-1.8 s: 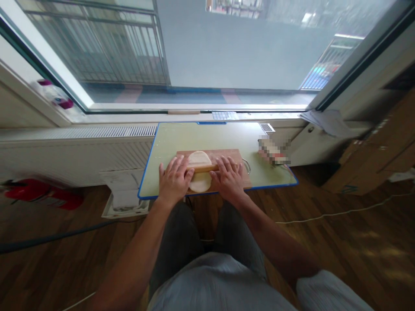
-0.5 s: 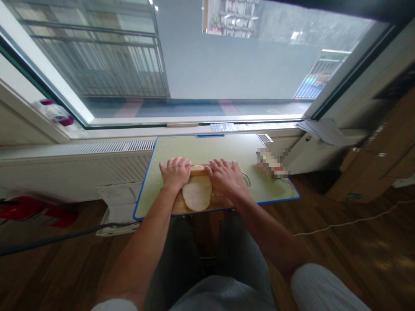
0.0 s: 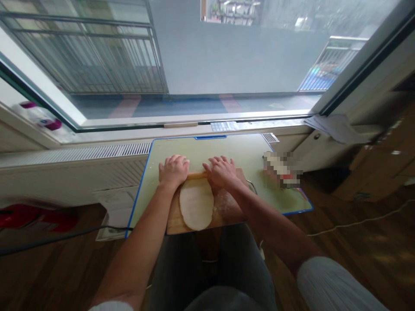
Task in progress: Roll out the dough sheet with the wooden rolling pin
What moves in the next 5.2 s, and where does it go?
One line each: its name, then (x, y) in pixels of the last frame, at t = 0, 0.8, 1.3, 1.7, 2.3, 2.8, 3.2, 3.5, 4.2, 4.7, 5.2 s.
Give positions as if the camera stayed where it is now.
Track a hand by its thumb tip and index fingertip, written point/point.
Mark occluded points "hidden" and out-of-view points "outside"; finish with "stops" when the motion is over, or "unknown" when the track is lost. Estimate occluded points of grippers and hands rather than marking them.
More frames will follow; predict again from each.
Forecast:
wooden rolling pin: (198, 176) (198, 178) (199, 184) (200, 192) (200, 184) (201, 187) (202, 192) (202, 199) (201, 195) (200, 184) (199, 176)
left hand: (187, 160)/(186, 160) (190, 166)/(189, 161) (189, 178)/(189, 173) (188, 195)/(185, 182) (186, 178)/(186, 172) (186, 183)/(184, 175) (186, 193)/(182, 180) (184, 211)/(182, 192) (185, 200)/(182, 184) (185, 176)/(185, 170) (185, 165)/(185, 163)
right hand: (204, 164)/(208, 163) (205, 169)/(209, 168) (206, 183)/(211, 172) (213, 193)/(212, 183) (209, 176)/(210, 176) (213, 180)/(215, 178) (217, 188)/(220, 176) (218, 206)/(222, 187) (215, 197)/(221, 179) (210, 175)/(216, 167) (207, 163)/(211, 160)

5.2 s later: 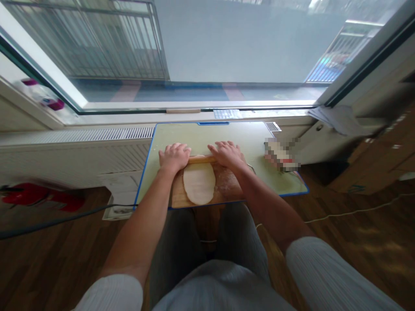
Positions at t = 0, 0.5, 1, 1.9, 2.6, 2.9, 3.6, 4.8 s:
wooden rolling pin: (202, 160) (201, 162) (202, 165) (203, 172) (203, 179) (202, 173) (202, 171) (204, 180)
left hand: (188, 148)/(188, 147) (188, 152)/(189, 150) (189, 157)/(189, 153) (188, 173)/(186, 161) (186, 176)/(187, 170) (184, 159)/(184, 154) (185, 157)/(185, 152) (186, 175)/(185, 167)
right hand: (210, 146)/(213, 145) (214, 151)/(216, 149) (214, 156)/(217, 155) (216, 170)/(221, 159) (219, 177)/(221, 168) (217, 163)/(220, 157) (217, 158)/(218, 153) (221, 178)/(225, 166)

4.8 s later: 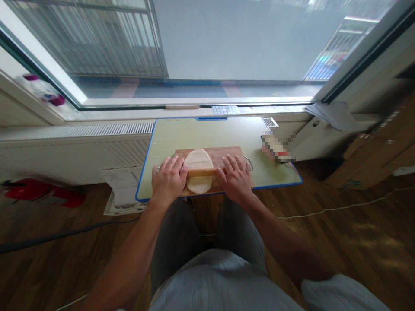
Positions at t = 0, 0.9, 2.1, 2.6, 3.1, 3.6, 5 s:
wooden rolling pin: (202, 172) (204, 184) (201, 165) (200, 159) (199, 157) (200, 161) (202, 173)
left hand: (185, 166)/(184, 159) (184, 194)/(182, 178) (186, 154)/(185, 150) (186, 144)/(184, 143) (183, 138)/(182, 141) (185, 146)/(184, 145) (186, 171)/(182, 160)
right hand: (219, 169)/(222, 158) (222, 197)/(229, 177) (213, 154)/(217, 153) (211, 145)/(214, 142) (210, 141)/(216, 139) (212, 147)/(217, 141) (218, 172)/(224, 159)

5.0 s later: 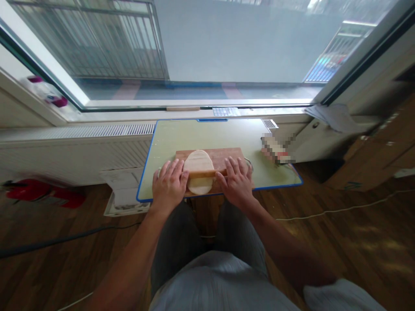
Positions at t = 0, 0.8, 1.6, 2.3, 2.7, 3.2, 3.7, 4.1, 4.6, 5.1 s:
wooden rolling pin: (203, 174) (204, 174) (201, 163) (200, 155) (201, 153) (201, 157) (201, 159) (200, 155) (199, 149) (200, 153)
left hand: (187, 171)/(183, 161) (186, 174)/(184, 162) (187, 151)/(186, 147) (184, 135)/(184, 138) (184, 131)/(183, 134) (187, 138)/(186, 141) (186, 158)/(182, 153) (186, 149)/(185, 148) (185, 140)/(185, 142) (185, 146)/(186, 149)
right hand: (219, 173)/(225, 160) (217, 177)/(226, 163) (212, 152)/(218, 148) (211, 137)/(217, 137) (213, 131)/(217, 133) (209, 140)/(213, 142) (213, 161)/(215, 154) (212, 152)/(213, 150) (211, 139)/(212, 144) (213, 146)/(215, 151)

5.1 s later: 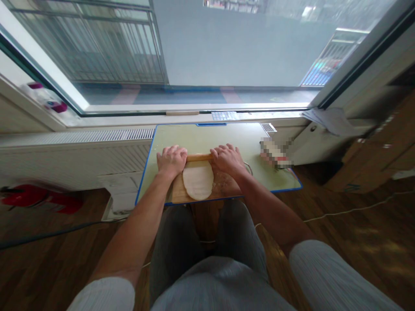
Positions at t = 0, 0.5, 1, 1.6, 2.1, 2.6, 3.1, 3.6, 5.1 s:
wooden rolling pin: (200, 157) (201, 163) (199, 162) (200, 164) (201, 167) (203, 171) (201, 167) (201, 167) (204, 177)
left hand: (184, 151)/(186, 153) (186, 162)/(185, 156) (181, 152)/(183, 151) (180, 155)/(181, 153) (180, 161)/(181, 158) (180, 169)/(179, 161) (182, 157)/(183, 151) (183, 158)/(184, 153) (185, 176)/(184, 165)
right hand: (212, 151)/(214, 156) (215, 162)/(218, 155) (215, 156)/(217, 155) (217, 157)/(220, 154) (219, 166)/(224, 157) (218, 174)/(226, 161) (216, 156)/(219, 152) (218, 157)/(218, 157) (220, 180)/(227, 165)

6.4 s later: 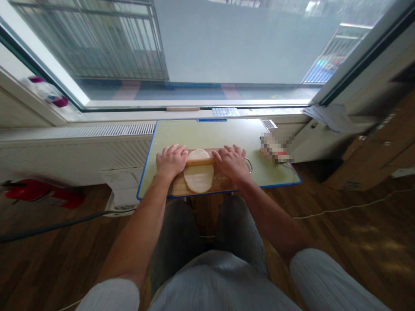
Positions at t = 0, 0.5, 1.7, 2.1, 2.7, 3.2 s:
wooden rolling pin: (202, 162) (202, 162) (203, 173) (201, 171) (201, 178) (201, 184)
left hand: (185, 152)/(185, 147) (185, 152)/(185, 147) (186, 171)/(187, 166) (183, 158)/(182, 152) (183, 171)/(183, 163) (182, 181)/(181, 169)
right hand: (213, 152)/(218, 153) (215, 152)/(218, 154) (220, 169)/(223, 164) (215, 160)/(216, 157) (217, 174)/(221, 164) (220, 187)/(223, 172)

